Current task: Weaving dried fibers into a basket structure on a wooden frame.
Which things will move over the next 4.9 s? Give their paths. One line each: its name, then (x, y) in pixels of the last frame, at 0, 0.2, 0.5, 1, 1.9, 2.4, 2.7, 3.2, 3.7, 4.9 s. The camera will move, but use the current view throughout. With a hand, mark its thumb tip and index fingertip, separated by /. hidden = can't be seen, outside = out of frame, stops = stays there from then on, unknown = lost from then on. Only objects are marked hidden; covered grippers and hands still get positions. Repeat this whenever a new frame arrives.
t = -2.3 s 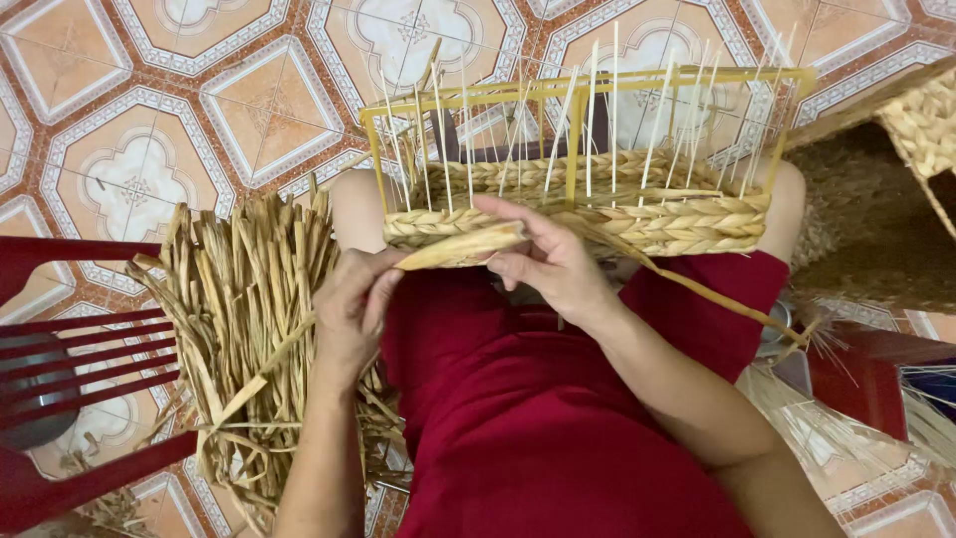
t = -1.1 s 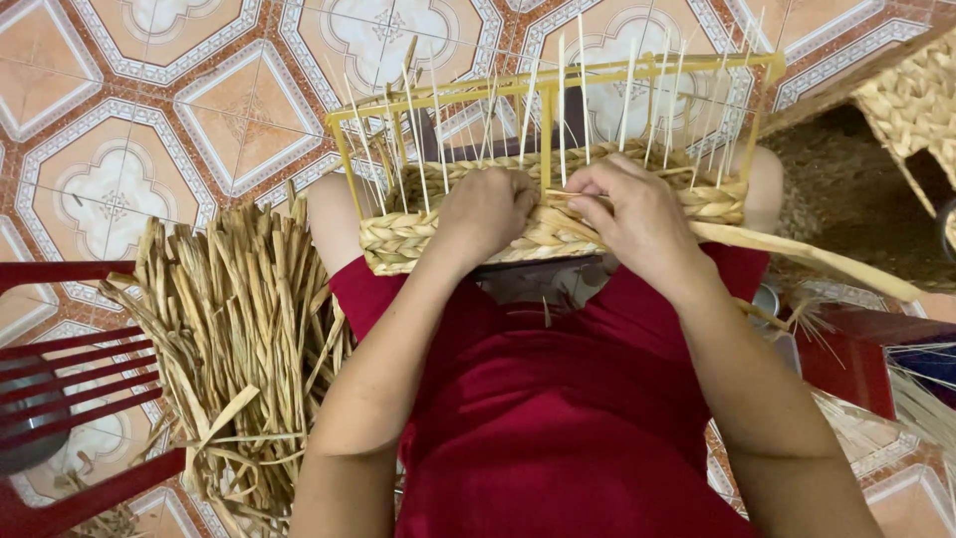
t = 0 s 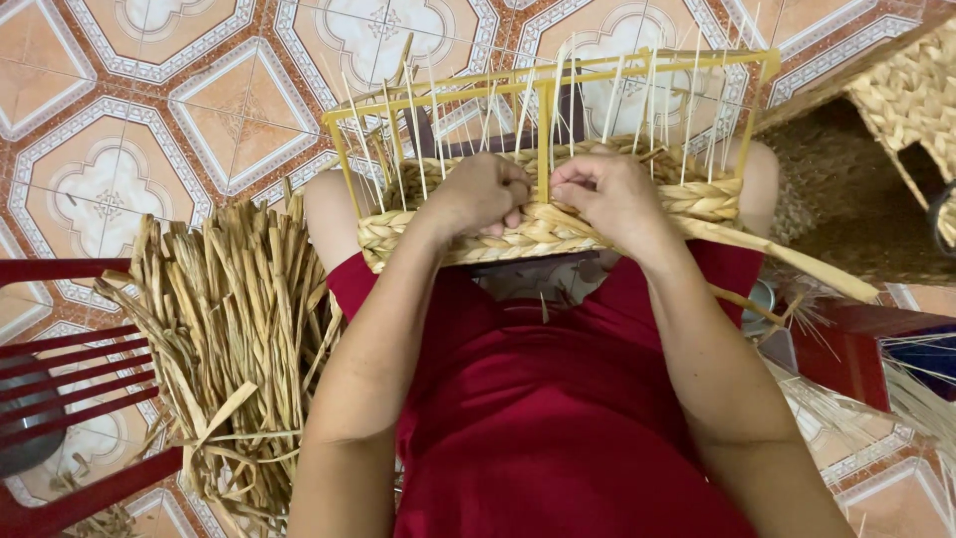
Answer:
dried fiber strand with wide pale end: (739, 241) (739, 243) (750, 238) (713, 228) (713, 228) (713, 228) (713, 228) (808, 286) (739, 223) (727, 252)
darker tan dried fiber strand: (732, 299) (732, 299) (727, 300) (701, 184) (706, 253) (767, 104) (649, 195) (789, 186) (789, 186) (630, 243)
left hand: (522, 193)/(533, 194) (524, 190)/(529, 205) (532, 203)/(537, 197) (588, 216)/(557, 196) (556, 199)/(557, 196) (564, 201)/(567, 195) (574, 189)/(583, 184) (595, 221)/(597, 201) (581, 206)/(576, 194) (578, 211)/(579, 178)
right hand: (555, 196)/(553, 189) (554, 200)/(553, 190) (578, 243)/(598, 228) (732, 209)/(731, 191) (627, 155)/(623, 152) (673, 191)/(663, 153) (671, 204)/(685, 198) (632, 224)/(622, 203) (596, 180)/(596, 161) (646, 250)/(665, 229)

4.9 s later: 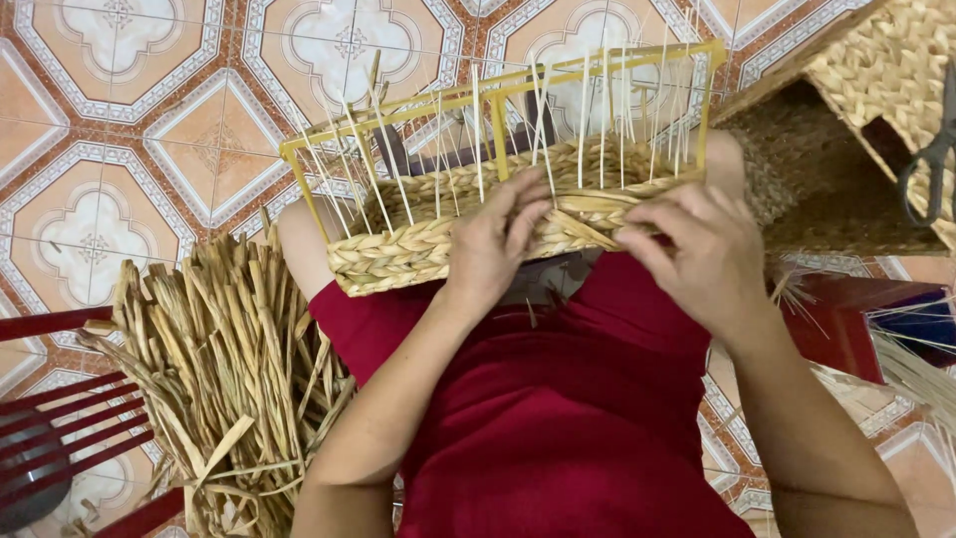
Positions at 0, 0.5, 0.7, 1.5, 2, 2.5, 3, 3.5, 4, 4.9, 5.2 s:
dried fiber strand with wide pale end: (627, 197) (627, 197) (627, 197) (627, 197) (627, 197) (728, 170) (680, 95) (656, 212) (635, 198) (676, 287) (676, 287)
darker tan dried fiber strand: (595, 235) (784, 184) (711, 121) (639, 188) (633, 187) (656, 259) (656, 259) (656, 259) (656, 259) (724, 120) (671, 100)
left hand: (545, 207)/(543, 174) (578, 191)/(564, 189) (573, 201)/(563, 191) (597, 202)/(604, 188) (546, 188)/(551, 182) (595, 187)/(580, 187) (584, 205)/(577, 194) (594, 196)/(596, 201) (569, 170)/(567, 165) (610, 192)/(596, 187) (608, 186)/(602, 187)
right hand: (616, 239)/(632, 216) (617, 205)/(614, 190) (602, 190)/(594, 165) (647, 203)/(649, 164) (637, 226)/(660, 187) (626, 216)/(630, 198) (605, 175)/(598, 160) (634, 229)/(637, 204) (649, 203)/(656, 194) (630, 184)/(627, 164) (637, 187)/(634, 177)

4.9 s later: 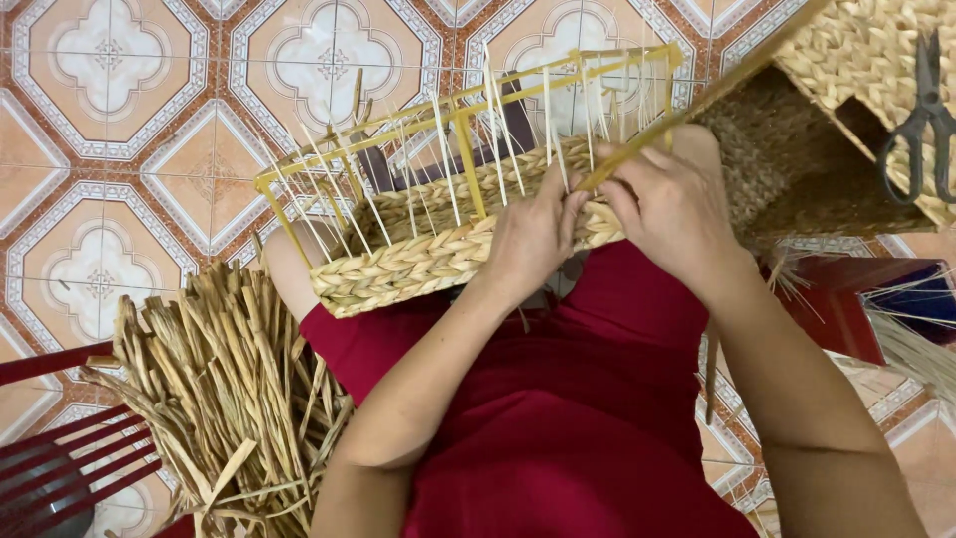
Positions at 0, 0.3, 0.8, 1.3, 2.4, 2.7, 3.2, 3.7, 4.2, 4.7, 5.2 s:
dried fiber strand with wide pale end: (711, 366) (711, 366) (711, 366) (645, 218) (670, 168) (648, 184) (645, 186) (641, 189) (694, 219) (682, 201) (687, 148)
darker tan dried fiber strand: (687, 114) (635, 98) (643, 185) (676, 221) (676, 221) (676, 221) (675, 189) (701, 107) (662, 169) (684, 162) (700, 192)
left hand: (586, 193)/(573, 188) (583, 187)/(579, 187) (595, 181)/(601, 176) (617, 228)/(621, 173) (611, 184)/(613, 183) (606, 166)/(604, 166) (649, 202)/(654, 174) (621, 172)/(617, 169) (636, 172)/(647, 165) (619, 192)/(621, 127) (662, 182)/(646, 179)
right hand: (604, 183)/(599, 164) (610, 186)/(606, 177) (666, 185)/(687, 172) (664, 237)/(675, 222) (682, 173)/(681, 132) (682, 187)/(686, 182) (686, 206)/(689, 191) (643, 158)/(636, 149) (682, 175)/(697, 156) (700, 173)/(709, 163) (674, 158)/(696, 134)

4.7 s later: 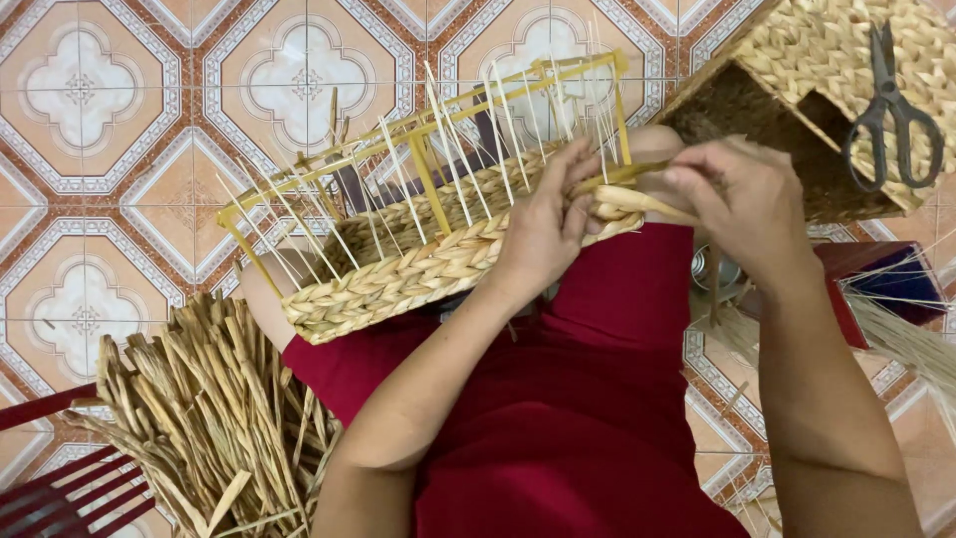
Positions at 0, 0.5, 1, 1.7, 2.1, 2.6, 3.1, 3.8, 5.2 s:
partly woven basket on yellow frame: (442, 203) (446, 208) (447, 211) (444, 213) (446, 211) (446, 210) (446, 214) (452, 177) (509, 283)
dried fiber strand with wide pale end: (650, 205) (651, 153) (635, 53) (597, 63) (612, 99) (743, 152) (768, 125) (741, 64) (544, 527)
darker tan dried fiber strand: (642, 170) (653, 204) (653, 204) (653, 204) (653, 204) (653, 204) hidden hidden hidden
left hand: (589, 199)/(586, 136) (631, 186)/(615, 184) (617, 175)/(604, 170) (613, 164)/(603, 174) (613, 164)/(616, 162) (600, 195)/(621, 160) (643, 176)/(618, 153) (548, 103)/(541, 65) (384, 410)/(377, 399)
right hand: (667, 175)/(675, 165) (640, 162)/(659, 138) (631, 161)/(614, 147) (623, 140)/(618, 117) (686, 160)/(673, 146) (760, 137)/(724, 131) (647, 156)/(645, 144) (728, 127)/(693, 98) (652, 343)/(674, 293)

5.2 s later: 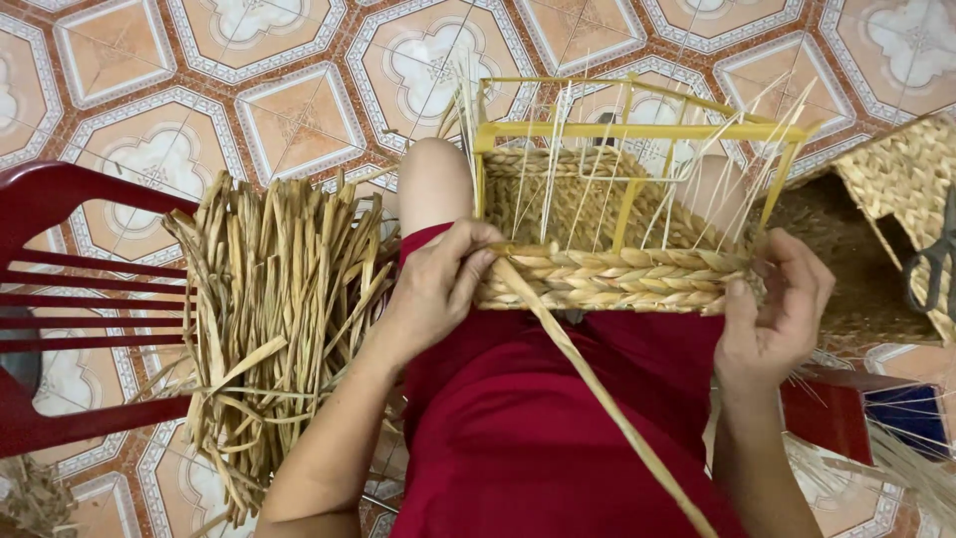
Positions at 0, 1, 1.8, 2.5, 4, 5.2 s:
dried fiber strand with wide pale end: (597, 389) (580, 385) (588, 394) (591, 396) (596, 398) (557, 280)
left hand: (489, 252)/(491, 238) (511, 240)/(520, 226) (326, 276)/(305, 279) (311, 249)/(304, 247) (504, 259)/(502, 237) (510, 255)/(518, 233)
right hand: (736, 276)/(775, 232) (559, 253)/(575, 241) (541, 345)/(529, 330) (544, 346)/(531, 333) (823, 365)/(824, 340) (582, 320)/(562, 307)

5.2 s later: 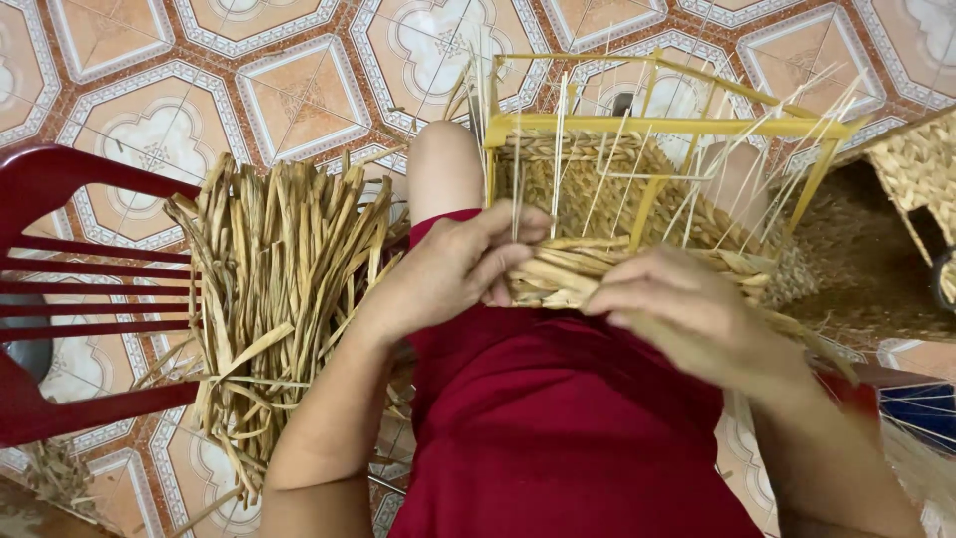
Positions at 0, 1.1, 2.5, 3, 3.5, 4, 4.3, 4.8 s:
dried fiber strand with wide pale end: (575, 275) (629, 350) (625, 346) (793, 316) (761, 174) (807, 311) (790, 323) hidden
pale greenish dried fiber strand: (702, 351) (628, 231) (644, 259) (646, 289) (649, 320) (652, 352) (644, 334) (636, 275)
left hand: (528, 249)/(537, 225) (540, 240)/(532, 236) (501, 229)/(499, 209) (568, 265)/(571, 214) (555, 252)/(544, 234) (571, 246)/(576, 241) (547, 231)/(553, 205) (595, 253)/(591, 238)
right hand: (602, 319)/(582, 305) (632, 250)/(642, 221) (614, 301)/(646, 264) (617, 289)/(604, 258) (601, 242)/(597, 223) (602, 281)/(618, 244) (604, 269)/(612, 252) (646, 291)/(646, 272)

